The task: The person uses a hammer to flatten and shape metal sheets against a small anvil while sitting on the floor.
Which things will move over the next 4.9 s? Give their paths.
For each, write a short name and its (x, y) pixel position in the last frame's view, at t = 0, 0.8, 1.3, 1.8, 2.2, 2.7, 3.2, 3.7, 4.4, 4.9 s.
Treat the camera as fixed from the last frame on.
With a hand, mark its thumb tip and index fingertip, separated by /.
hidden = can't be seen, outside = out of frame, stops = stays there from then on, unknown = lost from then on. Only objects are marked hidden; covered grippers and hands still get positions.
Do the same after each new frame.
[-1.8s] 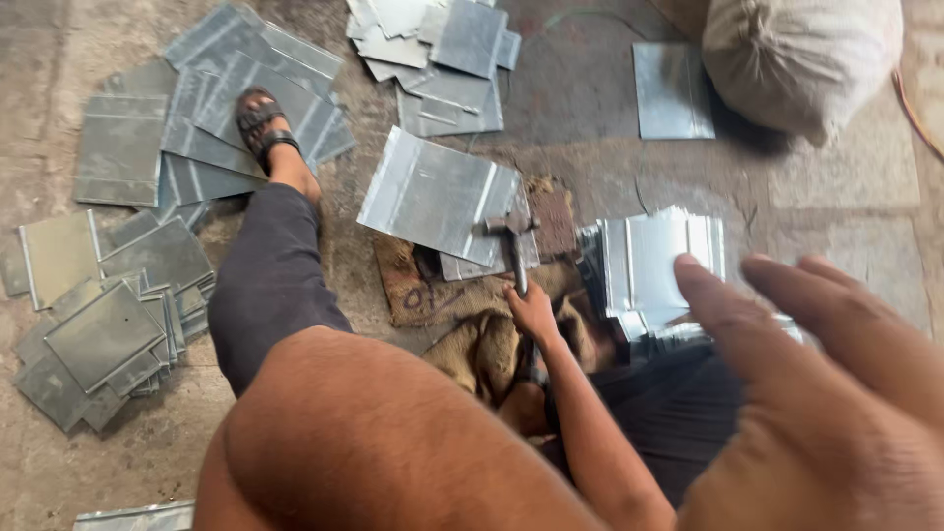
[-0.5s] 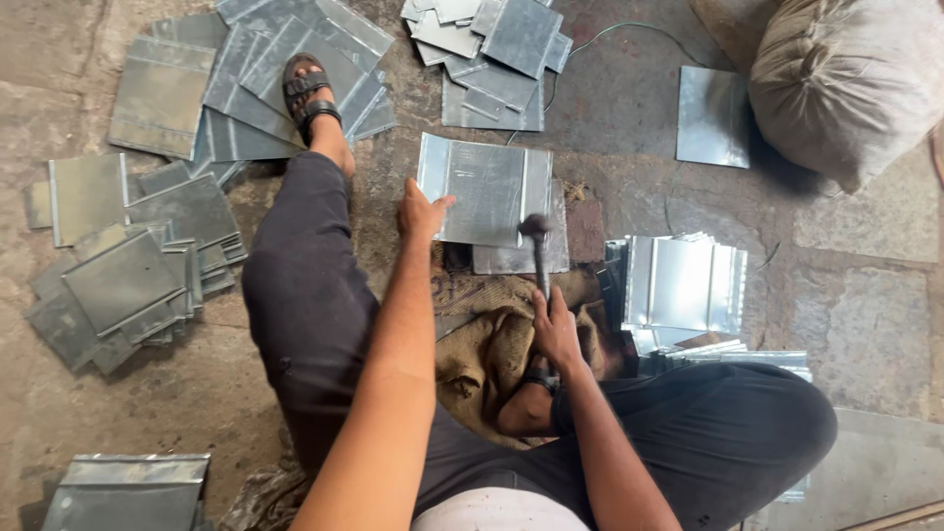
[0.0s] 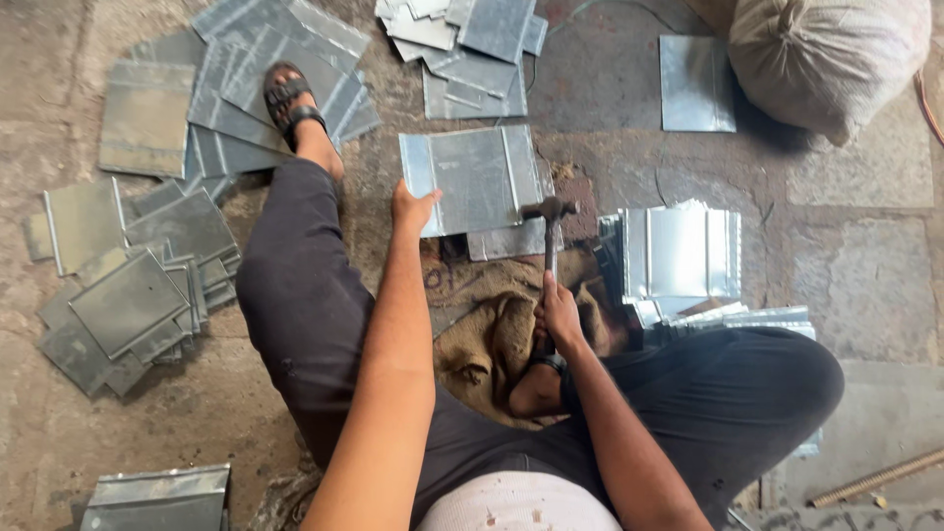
galvanized metal sheet with creased edges: (472, 180) (480, 182) (477, 178) (484, 187) (480, 180) (486, 181) (487, 190) (487, 185) (488, 189) (486, 194)
hammer: (550, 254) (670, 214) (545, 261) (807, 400) (600, 213) (597, 264) (837, 334) (611, 202) (569, 235) (682, 264)
left hand: (439, 192)/(417, 181) (441, 190)/(414, 181) (442, 191)/(412, 179) (457, 197)/(411, 182) (454, 195)/(415, 181) (454, 193)/(419, 182) (463, 196)/(411, 182) (461, 194)/(418, 179) (459, 199)/(415, 182) (459, 202)/(419, 191)
right hand: (547, 273)/(542, 299) (628, 279)/(610, 272) (558, 286)/(562, 298) (676, 324)/(652, 294) (602, 262)/(590, 284) (573, 273)/(568, 283) (759, 311)/(760, 306) (626, 254)/(608, 283) (574, 267)/(568, 287) (591, 265)/(583, 269)

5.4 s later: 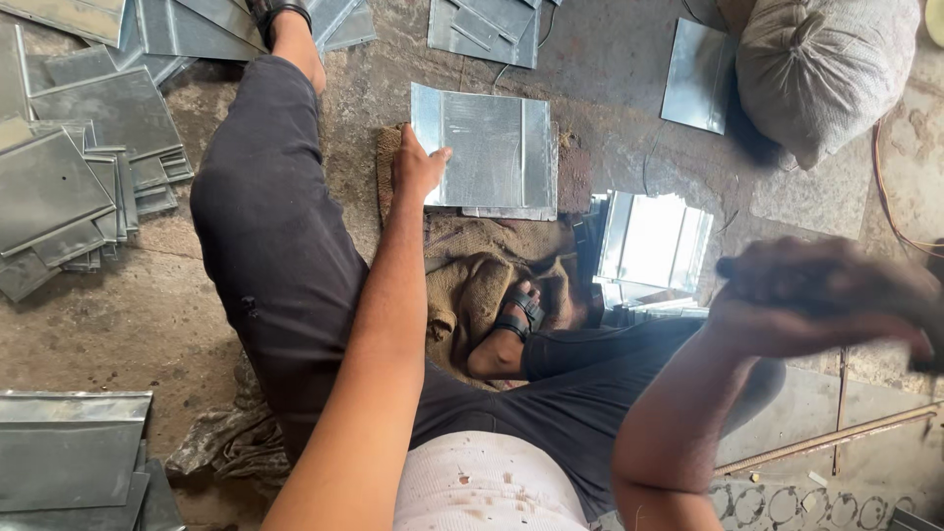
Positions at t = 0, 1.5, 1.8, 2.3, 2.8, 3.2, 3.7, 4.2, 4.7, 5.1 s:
galvanized metal sheet with creased edges: (481, 149) (484, 167) (481, 161) (489, 171) (492, 173) (502, 173) (492, 177) (487, 176) stops
hammer: (878, 295) (866, 314) (550, 213) (823, 362) (793, 242) (565, 214) (828, 307) (694, 161) (554, 196) (850, 257)
left hand: (448, 151)/(403, 126) (447, 162)/(403, 136) (448, 158)/(404, 129) (451, 173)/(410, 147) (455, 173)/(413, 146) (466, 171)/(422, 143) (455, 175)/(413, 143) (449, 173)/(410, 142) stops
right hand: (869, 323)/(843, 262) (829, 323)/(827, 279) (563, 252)/(554, 262) (696, 266)/(681, 256) (723, 252)/(706, 239) (563, 254)/(561, 253) (801, 312)/(809, 262) (662, 210)/(641, 225) (576, 217)/(566, 228) (829, 283)/(804, 232)

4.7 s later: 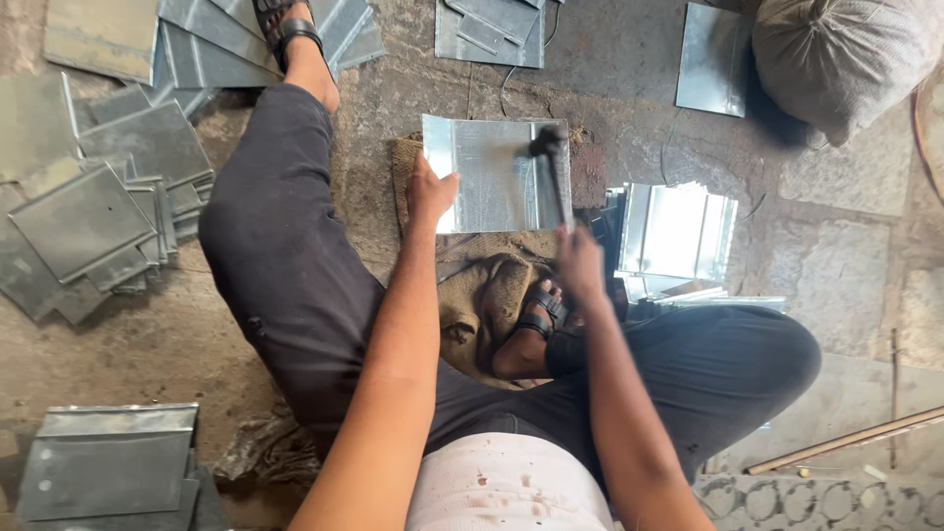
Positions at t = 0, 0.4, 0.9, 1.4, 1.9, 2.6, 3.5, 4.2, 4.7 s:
galvanized metal sheet with creased edges: (494, 176) (495, 176) (498, 179) (498, 174) (497, 178) (497, 175) (491, 155) (490, 150) (483, 146)
hammer: (562, 195) (866, 240) (625, 148) (602, 198) (847, 220) (791, 138) (669, 196) (623, 211) (741, 201)
left hand: (456, 174)/(413, 148) (456, 177)/(417, 151) (458, 178)/(417, 149) (458, 175)/(420, 147) (455, 179)/(418, 151) (455, 178)/(418, 148) (450, 159)/(417, 137) (451, 154)/(413, 130) (444, 151)/(413, 131)
right hand: (585, 215)/(577, 226) (843, 270)/(815, 217) (619, 205)/(600, 218) (594, 219)/(596, 205) (811, 234)/(783, 195) (721, 191)/(684, 181) (605, 233)/(602, 224) (591, 250)/(581, 248) (687, 267)/(653, 251)

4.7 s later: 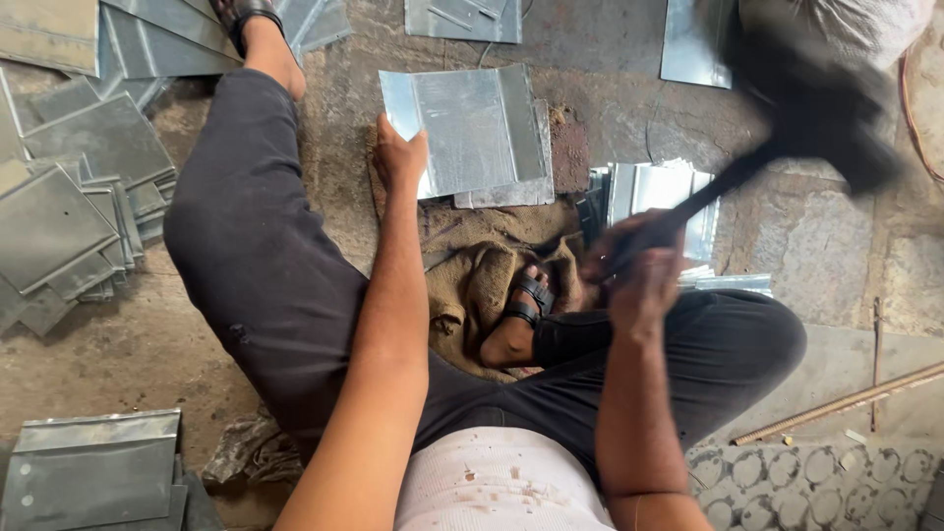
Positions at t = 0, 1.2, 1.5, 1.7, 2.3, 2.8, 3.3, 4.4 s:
galvanized metal sheet with creased edges: (462, 130) (463, 125) (461, 129) (466, 96) (537, 174) (519, 158) (477, 128) (473, 133)
hammer: (723, 184) (611, 200) (553, 220) (556, 213) (572, 228) (576, 239) (556, 215) (719, 231)
left hand: (421, 137)/(388, 117) (422, 128)/(382, 107) (422, 132)/(382, 111) (425, 111)/(396, 97) (468, 184)/(492, 166) (432, 162)/(461, 134) (480, 155)/(430, 103) (443, 106)/(402, 125)
right hand: (668, 255)/(634, 239) (592, 244)/(581, 246) (556, 246)/(550, 255) (561, 237)/(548, 251) (598, 231)/(552, 244) (590, 242)/(560, 256) (553, 232)/(535, 247) (683, 262)/(656, 240)

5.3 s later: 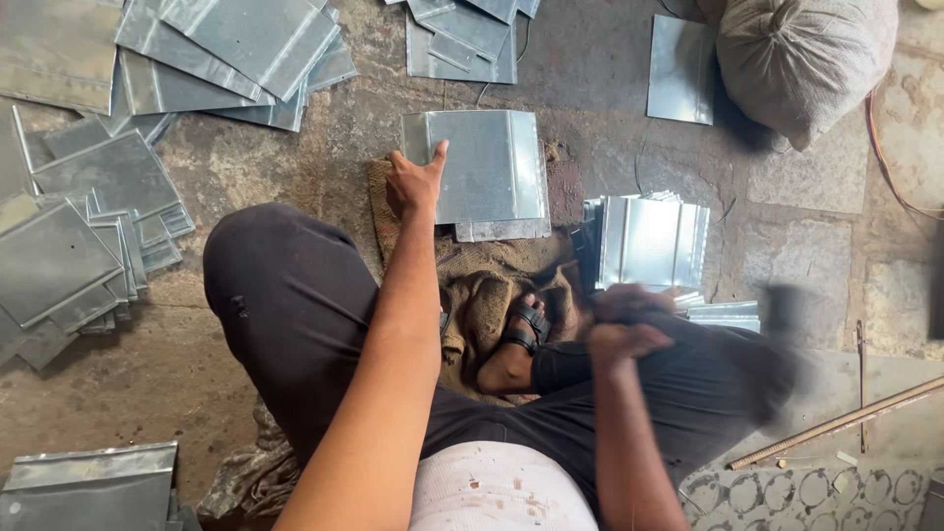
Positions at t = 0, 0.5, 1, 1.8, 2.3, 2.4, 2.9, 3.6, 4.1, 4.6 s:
galvanized metal sheet with creased edges: (472, 167) (477, 166) (476, 171) (480, 184) (479, 190) (479, 191) (481, 193) (481, 189) (487, 194) (482, 188)
hammer: (708, 317) (815, 279) (643, 189) (836, 295) (709, 181) (764, 198) (592, 190) (603, 168) (591, 172) (587, 152)
left hand: (446, 143)/(405, 162) (450, 147)/(412, 168) (448, 157)/(404, 170) (446, 162)/(410, 178) (451, 169)/(414, 186) (450, 168)/(413, 185) (450, 170)/(412, 187) (453, 171)/(410, 184) stops
right hand: (665, 337)/(642, 297) (756, 312)/(710, 286) (632, 243)/(611, 264) (754, 297)/(719, 258) (680, 240)/(653, 245) (713, 255)/(684, 243) (574, 256)/(580, 243) (608, 234)/(588, 252) (583, 215)/(566, 233) (578, 201)/(563, 223)

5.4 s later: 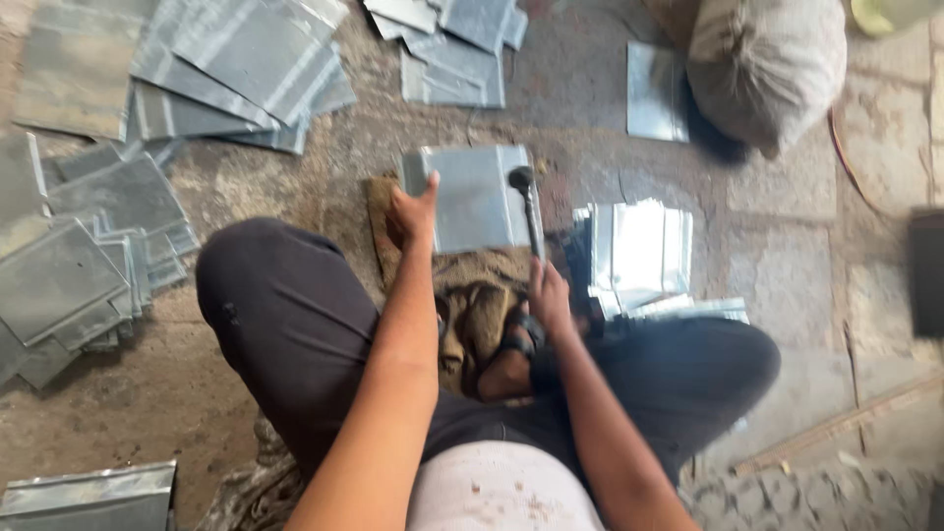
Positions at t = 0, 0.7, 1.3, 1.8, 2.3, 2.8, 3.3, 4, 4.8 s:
galvanized metal sheet with creased edges: (468, 198) (461, 183) (447, 172) (466, 203) (465, 202) (438, 193) (444, 192) (451, 191) (449, 186)
hammer: (533, 229) (540, 242) (552, 249) (554, 259) (553, 254) (564, 251) (531, 240) (536, 238) (524, 277)
left hand: (437, 181)/(409, 207) (426, 172)/(398, 198) (400, 170)/(378, 188) (477, 256)/(457, 253) (431, 187)/(394, 192) (406, 220)/(385, 236) (429, 229)/(393, 248) (424, 186)/(370, 179) (423, 179)/(380, 169)
right hand: (539, 257)/(537, 270) (546, 276)/(542, 291) (554, 279)/(543, 300) (558, 274)/(534, 288) (545, 275)/(532, 290) (539, 283)/(543, 293) (519, 284)/(534, 284) (533, 267)/(526, 290) (538, 306)/(535, 324)

